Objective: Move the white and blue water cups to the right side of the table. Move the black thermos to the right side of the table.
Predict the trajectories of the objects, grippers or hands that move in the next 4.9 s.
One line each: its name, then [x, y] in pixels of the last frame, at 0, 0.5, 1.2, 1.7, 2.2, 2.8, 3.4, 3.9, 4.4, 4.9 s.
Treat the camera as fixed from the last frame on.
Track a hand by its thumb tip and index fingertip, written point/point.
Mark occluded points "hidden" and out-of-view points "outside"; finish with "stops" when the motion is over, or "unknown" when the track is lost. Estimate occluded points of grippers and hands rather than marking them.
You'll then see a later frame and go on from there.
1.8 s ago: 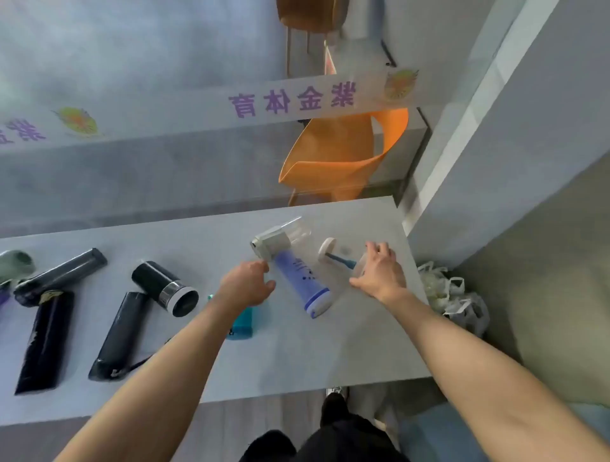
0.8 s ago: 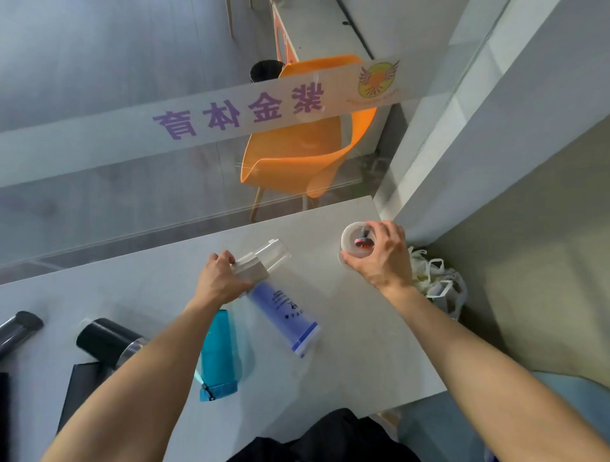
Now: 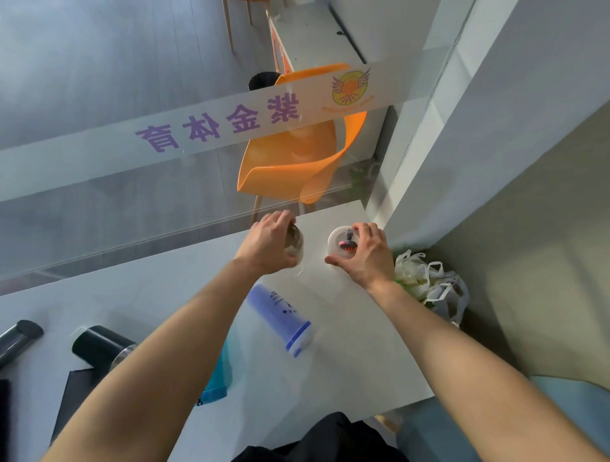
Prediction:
lavender-blue bottle with white lid: [279, 317] [279, 317] [271, 321] [332, 315] [346, 311] [350, 315] stops
teal bottle: [216, 373] [216, 373] [211, 348] [237, 331] [289, 328] stops
black thermos with silver band: [102, 347] [102, 347] [102, 347] [102, 347] [102, 347] [102, 347] [102, 347] [111, 351] [151, 365] [209, 355]
dark grey thermos with wrist strap: [75, 396] [75, 396] [75, 396] [75, 396] [75, 396] [75, 396] [75, 396] [90, 408] [103, 381] [153, 352]
left hand: [298, 259]/[292, 225] [303, 277]/[297, 226] [232, 362]/[195, 348] [233, 361]/[212, 328] [289, 341]/[283, 300] [277, 356]/[264, 292] [100, 428]/[80, 401] [89, 448]/[71, 448] [82, 420]/[64, 391] [141, 372]/[127, 330]
right hand: [325, 258]/[354, 231] [324, 256]/[357, 224] [279, 360]/[303, 326] [317, 333]/[348, 298] [329, 332]/[360, 294] [327, 310]/[348, 286] [145, 386]/[159, 369] [130, 383]/[157, 348] [154, 381]/[186, 347] [194, 367]/[223, 320]

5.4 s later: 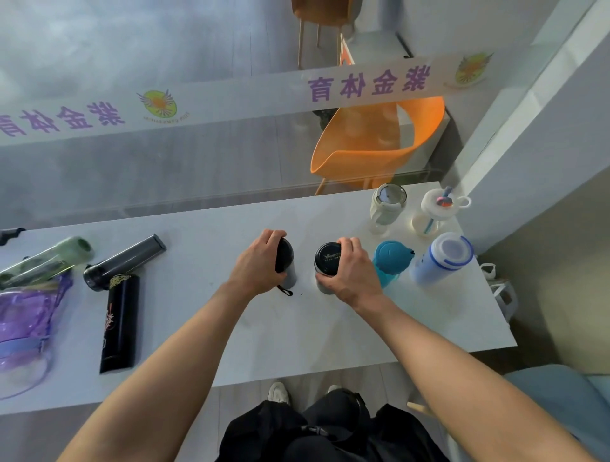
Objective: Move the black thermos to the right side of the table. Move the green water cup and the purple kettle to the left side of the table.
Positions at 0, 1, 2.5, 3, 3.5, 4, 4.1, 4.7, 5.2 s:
black thermos with silver band: [329, 265] [360, 268] stops
tall black thermos with gold pattern: [120, 324] [120, 324] [122, 296] [160, 264] [174, 260] stops
smoky translucent bottle with black lid: [124, 262] [124, 262] [184, 263] [223, 274] [222, 287] stops
green translucent bottle: [45, 263] [45, 263] [45, 263] [45, 263] [45, 263] [45, 263] [45, 263] [45, 263] [56, 268]
left hand: [283, 275]/[283, 237] [104, 301]/[93, 295] [104, 316]/[102, 305] [155, 270]/[147, 231] [167, 270]/[165, 234] [148, 279]/[141, 253] [127, 295]/[123, 278] outside [14, 307]/[18, 277]
right hand: [314, 274]/[340, 241] [150, 297]/[161, 291] [176, 282]/[198, 264] [214, 293]/[232, 278] [214, 307]/[233, 288] [232, 357]/[243, 346] [215, 356]/[227, 343] [57, 298]/[72, 284] [53, 275]/[54, 255]

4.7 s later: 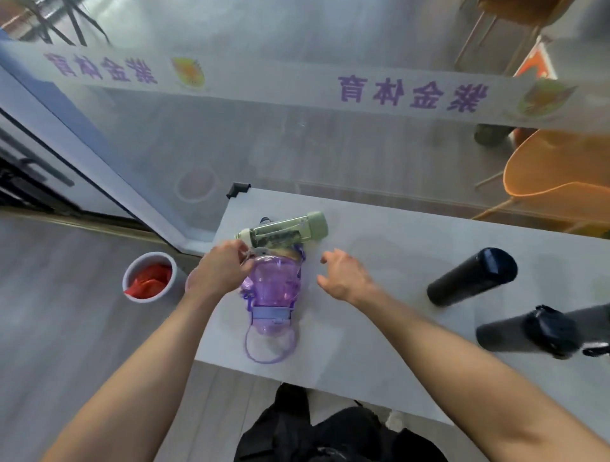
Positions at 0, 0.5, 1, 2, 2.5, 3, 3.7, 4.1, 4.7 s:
green translucent bottle: [283, 232] [285, 235] [302, 197] [360, 210] [363, 213] stops
left hand: [254, 262]/[247, 256] [251, 264]/[250, 234] [289, 209]/[283, 176] [264, 276]/[255, 266] [285, 311]/[265, 317] [272, 313]/[252, 314] [269, 284]/[275, 263] [277, 276]/[291, 254] [262, 253]/[262, 245]
right hand: [319, 276]/[325, 263] [292, 244]/[290, 223] [292, 215]/[307, 171] [349, 214]/[378, 177] [338, 310]/[346, 302] [320, 333]/[330, 325] [324, 329]/[337, 320] [328, 334]/[341, 322] [325, 340]/[337, 329]

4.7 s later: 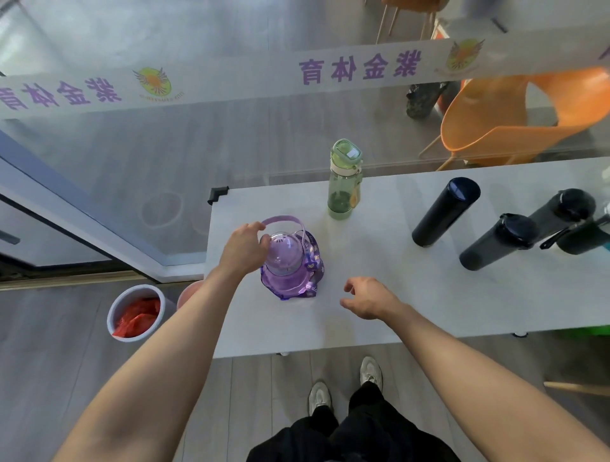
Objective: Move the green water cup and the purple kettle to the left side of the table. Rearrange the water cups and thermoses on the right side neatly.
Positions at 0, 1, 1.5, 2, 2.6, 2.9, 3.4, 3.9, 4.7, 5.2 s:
left hand: [266, 236]/[263, 231] [435, 284]/[427, 261] outside outside outside outside outside outside outside outside
right hand: [342, 300]/[349, 289] [525, 303]/[520, 281] outside outside outside outside outside outside outside outside

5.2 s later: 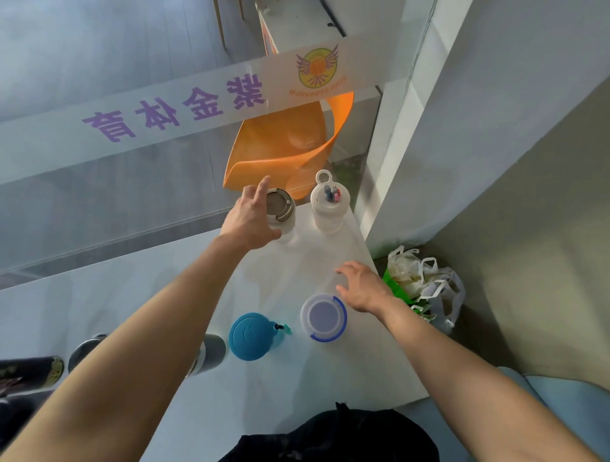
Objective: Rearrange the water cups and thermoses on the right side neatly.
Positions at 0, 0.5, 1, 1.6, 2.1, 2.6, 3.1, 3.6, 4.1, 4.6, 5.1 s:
lavender-blue bottle with white lid: [324, 317] [324, 317] [304, 302] [218, 233] [215, 229] [215, 229] [210, 229] [216, 234] stops
teal bottle: [253, 336] [253, 336] [251, 315] [158, 256] [162, 247] stops
black thermos with silver band: [209, 352] [209, 352] [209, 352] [209, 352] [209, 352] [209, 352] [209, 352] [191, 344] [171, 327] [94, 280] [100, 264]
dark grey thermos with wrist strap: [87, 352] [87, 352] [87, 352] [87, 352] [87, 352] [87, 352] [87, 352] [114, 360] [73, 332] [13, 294] [21, 289]
left hand: [282, 233]/[267, 176] [270, 313]/[263, 284] [258, 328]/[247, 282] [162, 266]/[148, 233] [164, 257]/[160, 225] [168, 257]/[160, 226] [157, 265]/[133, 209] [127, 380]/[124, 325] [75, 346]/[63, 301] [11, 305]/[3, 264] [21, 302]/[19, 262]
right hand: [336, 284]/[337, 267] [304, 299]/[309, 265] [288, 321]/[303, 267] [202, 248]/[218, 207] [200, 246]/[213, 207] [201, 245]/[213, 206] [184, 243]/[215, 194] [149, 389]/[149, 314] [140, 367]/[145, 311] [48, 304]/[66, 256] [61, 279]/[75, 241]

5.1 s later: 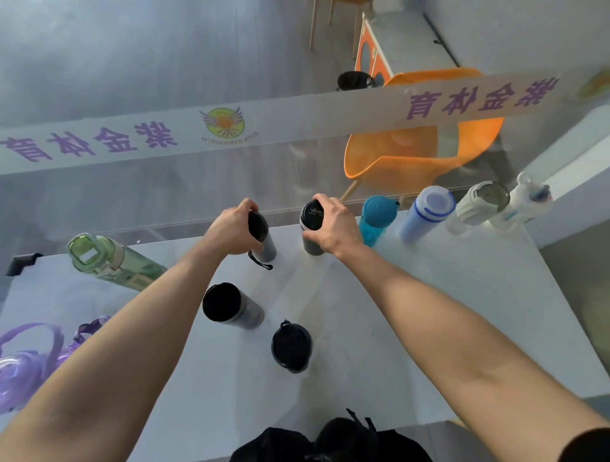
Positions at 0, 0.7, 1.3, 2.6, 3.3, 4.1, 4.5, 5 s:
dark grey thermos with wrist strap: [261, 236] [275, 231] stops
tall black thermos with gold pattern: [233, 306] [233, 306] [233, 306] [226, 310] [168, 251] [157, 249] [154, 252] [145, 251]
smoky translucent bottle with black lid: [292, 347] [292, 347] [292, 347] [278, 323] [223, 246] [219, 242] [219, 242] [213, 245]
left hand: [259, 247]/[255, 213] [276, 241]/[274, 206] [274, 241]/[278, 208] [225, 318]/[215, 281] [171, 257]/[166, 224] [153, 253]/[160, 219] [143, 248]/[160, 221] [134, 253]/[118, 201]
right hand: [302, 233]/[313, 201] [312, 232]/[324, 198] [308, 230]/[325, 199] [273, 352]/[273, 301] [198, 260]/[214, 224] [198, 251]/[212, 214] [199, 251]/[211, 214] [188, 246]/[208, 211]

